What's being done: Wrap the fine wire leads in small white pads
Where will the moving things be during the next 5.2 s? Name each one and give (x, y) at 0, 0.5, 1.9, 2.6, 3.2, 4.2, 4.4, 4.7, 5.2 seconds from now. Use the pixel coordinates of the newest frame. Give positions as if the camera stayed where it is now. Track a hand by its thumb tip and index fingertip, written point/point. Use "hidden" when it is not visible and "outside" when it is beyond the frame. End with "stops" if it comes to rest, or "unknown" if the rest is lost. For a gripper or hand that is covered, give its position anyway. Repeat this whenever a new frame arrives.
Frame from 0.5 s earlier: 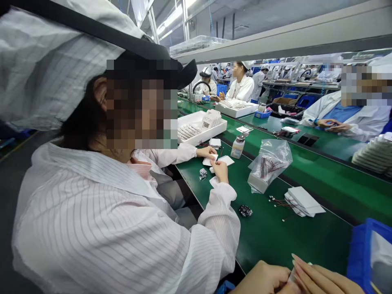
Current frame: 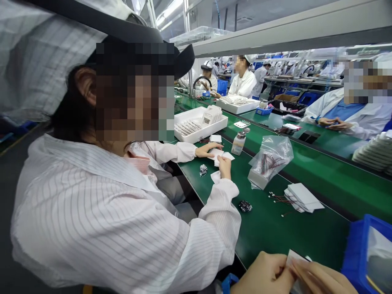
white panel with black edge: (296, 268) (305, 268) (298, 279) (302, 281) (299, 279) (268, 280) (269, 282) (275, 273) (317, 289)
left hand: (299, 269)/(291, 287) (279, 248)/(302, 261) (230, 151)/(238, 155) (293, 264)/(289, 245) (288, 268)/(292, 290) (259, 273)/(265, 282) (260, 276)/(267, 287) (268, 272)/(278, 285) (303, 283)/outside

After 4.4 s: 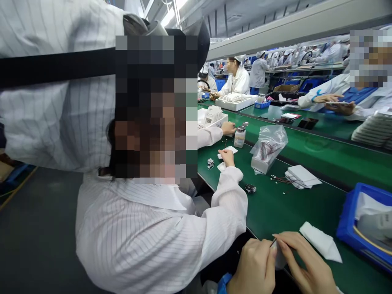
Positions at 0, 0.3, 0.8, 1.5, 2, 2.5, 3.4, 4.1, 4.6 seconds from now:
white panel with black edge: (279, 253) (281, 243) (315, 249) (313, 239) (310, 235) (304, 230) (310, 234) (313, 233) (293, 225)
left hand: (270, 250)/(278, 258) (275, 244)/(285, 253) (304, 246)/(319, 262) (302, 244)/(314, 243) (304, 242)/(314, 234) (297, 236)/(309, 231) (297, 240)/(308, 230) (299, 242)/(311, 232) (278, 227)/(285, 220)
right hand: (281, 249)/(274, 240) (286, 238)/(278, 233) (320, 242)/(320, 241) (312, 235)/(312, 241) (312, 237)/(309, 238) (306, 238)/(308, 230) (309, 234)/(307, 239) (321, 236)/(315, 237) (335, 220)/(330, 225)

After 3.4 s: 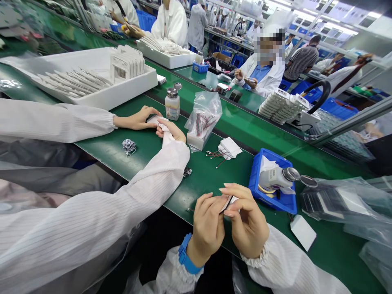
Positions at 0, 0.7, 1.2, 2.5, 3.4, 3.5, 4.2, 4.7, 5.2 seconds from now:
white panel with black edge: (229, 204) (231, 202) (217, 197) (114, 211) (117, 213) (116, 215) (205, 228) (224, 223) (222, 222)
folded white wiping cloth: (239, 207) (239, 207) (239, 207) (239, 207) (239, 207) (239, 207) (239, 207) (238, 207) (235, 180)
left hand: (219, 212)/(228, 200) (221, 214)/(230, 201) (204, 205)/(211, 194) (88, 222)/(117, 223) (90, 223)/(119, 217) (88, 226)/(118, 219) (196, 226)/(203, 230) (216, 219)/(221, 202) (214, 219)/(224, 218)
right hand: (229, 205)/(227, 212) (237, 204)/(232, 207) (248, 185)/(245, 191) (198, 181)/(198, 184) (184, 172)/(191, 172) (183, 173)/(191, 171) (228, 180)/(224, 178) (235, 198)/(235, 200) (239, 197)/(233, 192)

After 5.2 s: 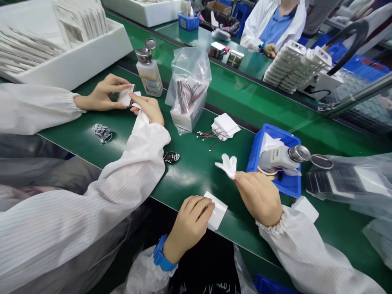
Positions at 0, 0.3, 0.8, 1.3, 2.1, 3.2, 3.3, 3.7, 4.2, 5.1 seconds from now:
white panel with black edge: (214, 211) (214, 210) (212, 210) (213, 209) (212, 209) (214, 211) (214, 211) (212, 212) (232, 152) (226, 124)
folded white wiping cloth: (227, 166) (216, 175) (211, 175) (213, 174) (210, 178) (231, 195) (237, 188) (250, 223) (246, 219) (241, 223)
left hand: (204, 209)/(217, 207) (202, 210)/(214, 207) (203, 210)/(213, 207) (203, 210)/(213, 207) (203, 210)/(213, 207) (203, 210)/(214, 207) (203, 209)/(214, 207) (214, 228)/(219, 215) (229, 158)/(244, 153) (248, 207)/(261, 185)
right hand: (233, 185)/(226, 179) (216, 186)/(210, 184) (211, 190)/(206, 189) (211, 189)/(210, 187) (211, 190)/(211, 187) (231, 208)/(235, 211) (235, 203)/(240, 204) (252, 201)/(257, 198) (244, 207)/(241, 204) (328, 231)/(321, 219)

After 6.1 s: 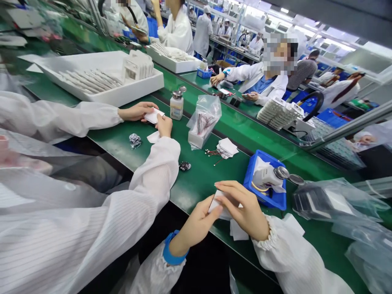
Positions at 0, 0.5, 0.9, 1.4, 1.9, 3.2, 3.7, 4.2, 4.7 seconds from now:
white panel with black edge: (220, 204) (214, 198) (214, 199) (215, 199) (216, 196) (218, 200) stops
left hand: (225, 205)/(230, 205) (220, 195)/(224, 198) (219, 196)/(222, 203) (220, 196)/(226, 196) (220, 195)/(226, 191) (218, 194)/(228, 200) unknown
right hand: (219, 197)/(213, 188) (217, 189)/(212, 179) (217, 191)/(212, 180) (217, 192)/(210, 183) (218, 200)/(209, 193) (219, 194)/(212, 189) stops

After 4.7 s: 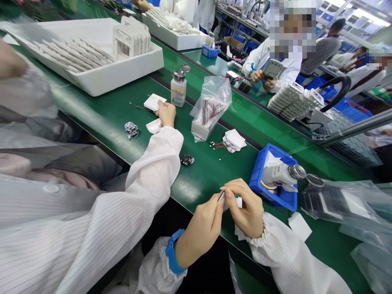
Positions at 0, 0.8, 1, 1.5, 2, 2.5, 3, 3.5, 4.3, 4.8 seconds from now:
white panel with black edge: (225, 200) (224, 199) (226, 201) (228, 204) (228, 203) (230, 198) (228, 196) (229, 197) (217, 189) (213, 187)
left hand: (189, 111)/(198, 123) (222, 202)/(231, 197) (224, 205)/(234, 200) (225, 208)/(236, 203) (224, 208)/(235, 204) (226, 205)/(236, 193) (221, 202)/(231, 192) (223, 204)/(235, 189) (210, 194)/(218, 190) (207, 192)/(213, 192)
right hand: (227, 192)/(221, 192) (229, 196)/(229, 192) (229, 199)/(230, 201) (234, 203)/(231, 207) (233, 203)/(232, 208) (230, 199)/(229, 203) (227, 202)/(233, 198) (227, 198)/(230, 200) (242, 186)/(244, 191) (260, 184)/(259, 186)

